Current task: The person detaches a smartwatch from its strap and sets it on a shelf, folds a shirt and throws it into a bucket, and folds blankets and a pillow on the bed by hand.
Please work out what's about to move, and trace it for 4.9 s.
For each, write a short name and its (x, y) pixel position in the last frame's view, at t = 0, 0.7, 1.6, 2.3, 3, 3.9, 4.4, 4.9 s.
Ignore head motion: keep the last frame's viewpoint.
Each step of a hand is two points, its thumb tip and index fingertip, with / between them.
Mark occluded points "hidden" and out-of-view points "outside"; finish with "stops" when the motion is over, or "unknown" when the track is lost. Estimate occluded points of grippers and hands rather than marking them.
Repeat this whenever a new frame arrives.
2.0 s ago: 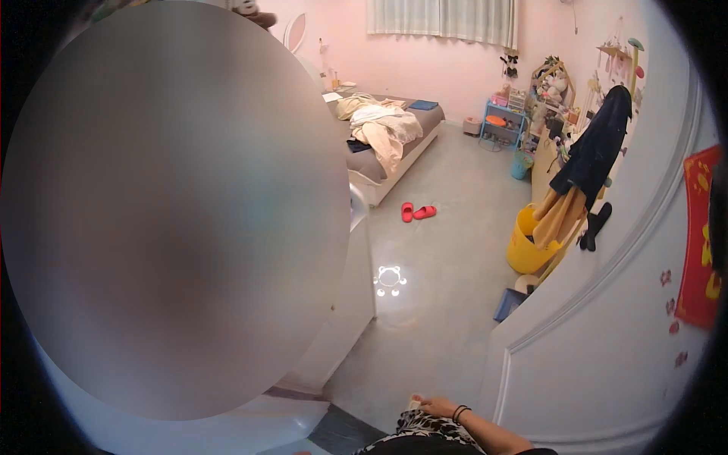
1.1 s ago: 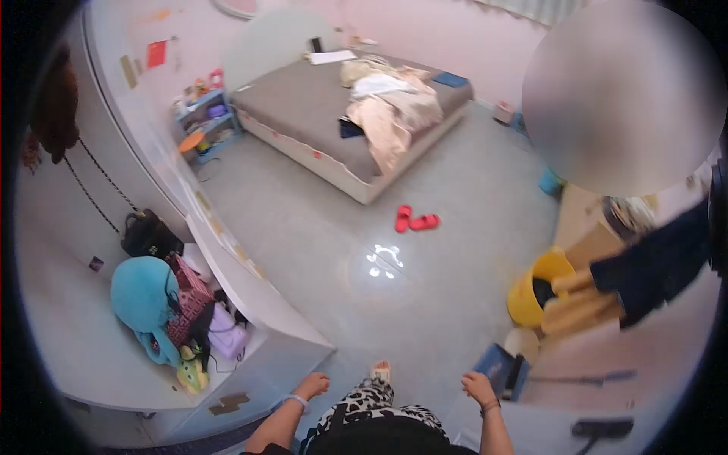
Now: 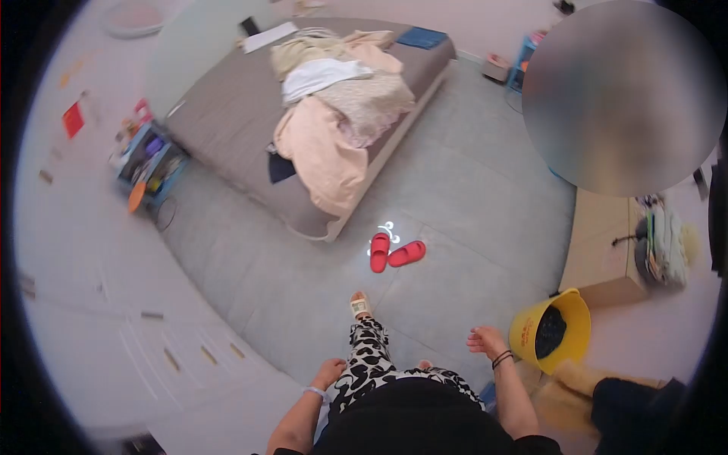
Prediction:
red slipper: (407, 254) (407, 254) (407, 254) (407, 254) (407, 254) (407, 254) (407, 254) (531, 225)
left hand: (343, 366)/(344, 364) (343, 243)/(343, 243) (431, 197)/(430, 200) (490, 145)/(486, 149) (552, 180)/(547, 183) (520, 136)/(517, 139) (530, 171)/(522, 165) (531, 168)/(527, 159)
right hand: (476, 329)/(473, 332) (486, 255)/(482, 261) (527, 268)/(522, 273) (570, 214)/(566, 217) (603, 227)/(600, 229) (587, 169)/(584, 174) (548, 203)/(545, 204) (539, 228)/(536, 228)

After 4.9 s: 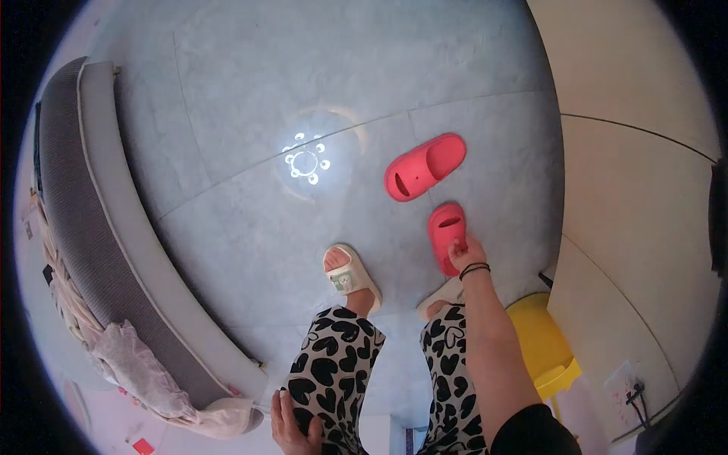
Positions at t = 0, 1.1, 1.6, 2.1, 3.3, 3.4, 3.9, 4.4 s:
red slipper: (448, 235) (471, 241) outside hidden hidden hidden hidden hidden
left hand: (316, 420)/(285, 393) (333, 433)/(304, 410) outside/(289, 447) (154, 404)/(158, 395) (37, 274)/(38, 270) (40, 261)/(40, 258) (40, 242)/(43, 240) unknown
right hand: (470, 231)/(464, 230) (489, 244)/(487, 249) outside unknown

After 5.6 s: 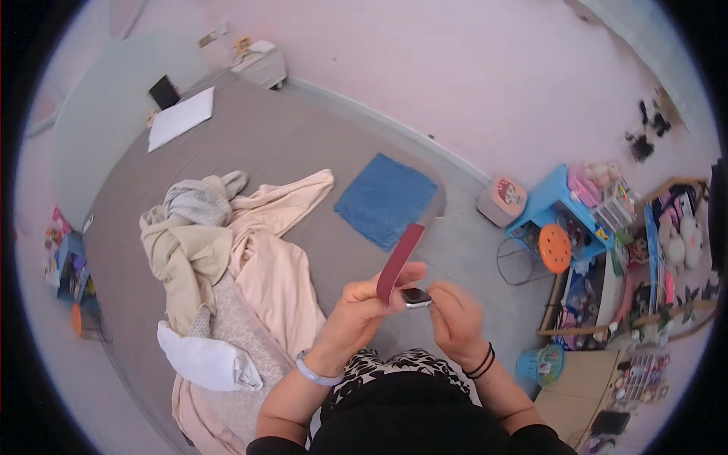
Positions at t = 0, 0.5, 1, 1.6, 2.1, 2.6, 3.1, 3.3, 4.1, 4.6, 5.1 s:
smartwatch with dark red strap: (414, 297) (577, 314) (599, 340) (633, 321) (633, 349) (630, 382) (644, 345) (654, 309) (663, 238) (660, 243) hidden
left hand: (399, 307)/(409, 293) (598, 309)/(594, 312) (617, 309)/(615, 324) (645, 316)/(647, 312) (642, 346)/(643, 346) (640, 376)/(639, 377) (643, 336)/(638, 339) (629, 302)/(623, 304) (602, 245)/(594, 249) (605, 237)/(600, 241) (589, 242)/(586, 243)
right hand: (433, 305)/(434, 297) (581, 325)/(585, 315) (609, 349)/(605, 347) (640, 329)/(638, 325) (637, 354)/(638, 357) (634, 389)/(631, 386) (648, 353)/(646, 352) (656, 319)/(654, 316) (663, 243)/(662, 242) (661, 247)/(660, 247) (657, 239)/(656, 240)

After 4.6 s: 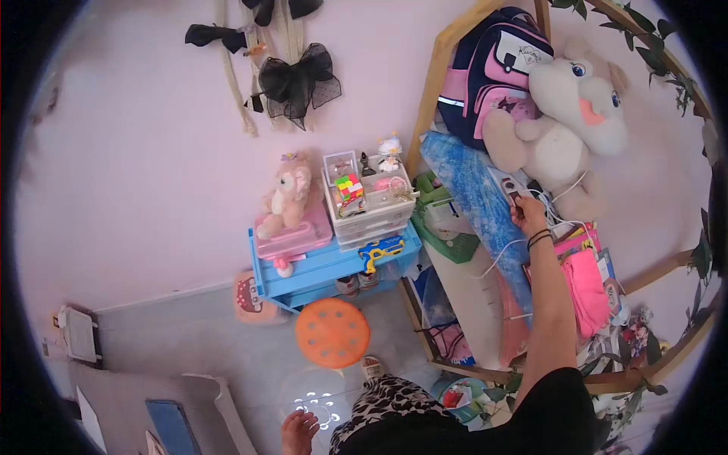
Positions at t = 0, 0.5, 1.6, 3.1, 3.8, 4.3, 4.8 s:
left hand: (296, 418)/(303, 411) (275, 439)/(279, 433) outside unknown
right hand: (517, 198)/(514, 198) (488, 220)/(486, 221) (162, 374)/(164, 377) unknown

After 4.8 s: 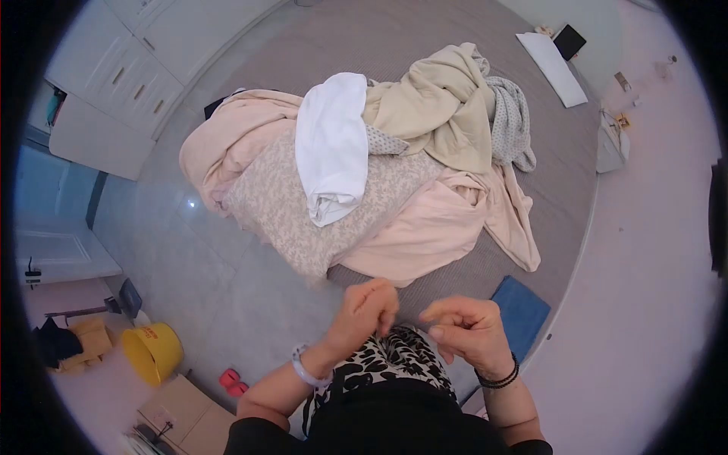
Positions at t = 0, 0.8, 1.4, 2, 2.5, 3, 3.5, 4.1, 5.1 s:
white shirt: (333, 146) (359, 146) (443, 247) stops
left hand: (390, 296)/(389, 309) (393, 219)/(394, 213) (548, 392)/(559, 376) (560, 428)/(563, 426) (556, 434)/(556, 433) (511, 406)/(515, 401) (433, 279)/(436, 279) (429, 226)/(426, 217) (434, 221)/(428, 210)
right hand: (434, 330)/(430, 326) (499, 336)/(503, 326) (561, 388)/(566, 383) (559, 427)/(560, 424) (552, 438)/(555, 433) outside (573, 428)/(581, 423) (574, 370)/(584, 369) (572, 407)/(580, 409)

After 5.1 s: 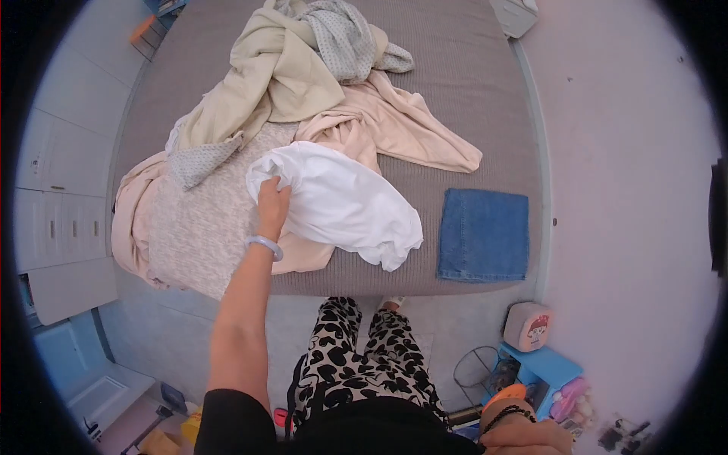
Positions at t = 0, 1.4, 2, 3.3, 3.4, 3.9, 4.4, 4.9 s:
white shirt: (338, 201) (333, 203) (333, 203) (333, 203) (333, 203) (337, 200) (381, 198) (352, 235)
left hand: (288, 188)/(279, 180) (407, 438)/(414, 429) (418, 454)/(425, 437) (301, 330)/(302, 323) (290, 315)/(290, 296) (279, 192)/(276, 190) (179, 238)/(185, 237) (201, 171)/(201, 163)
right hand: outside (418, 435)/(429, 429) (428, 438)/(442, 436) (366, 318)/(371, 328) (388, 302)/(392, 313) (394, 248)/(394, 250) (559, 230)/(550, 227) (501, 168)/(496, 166)

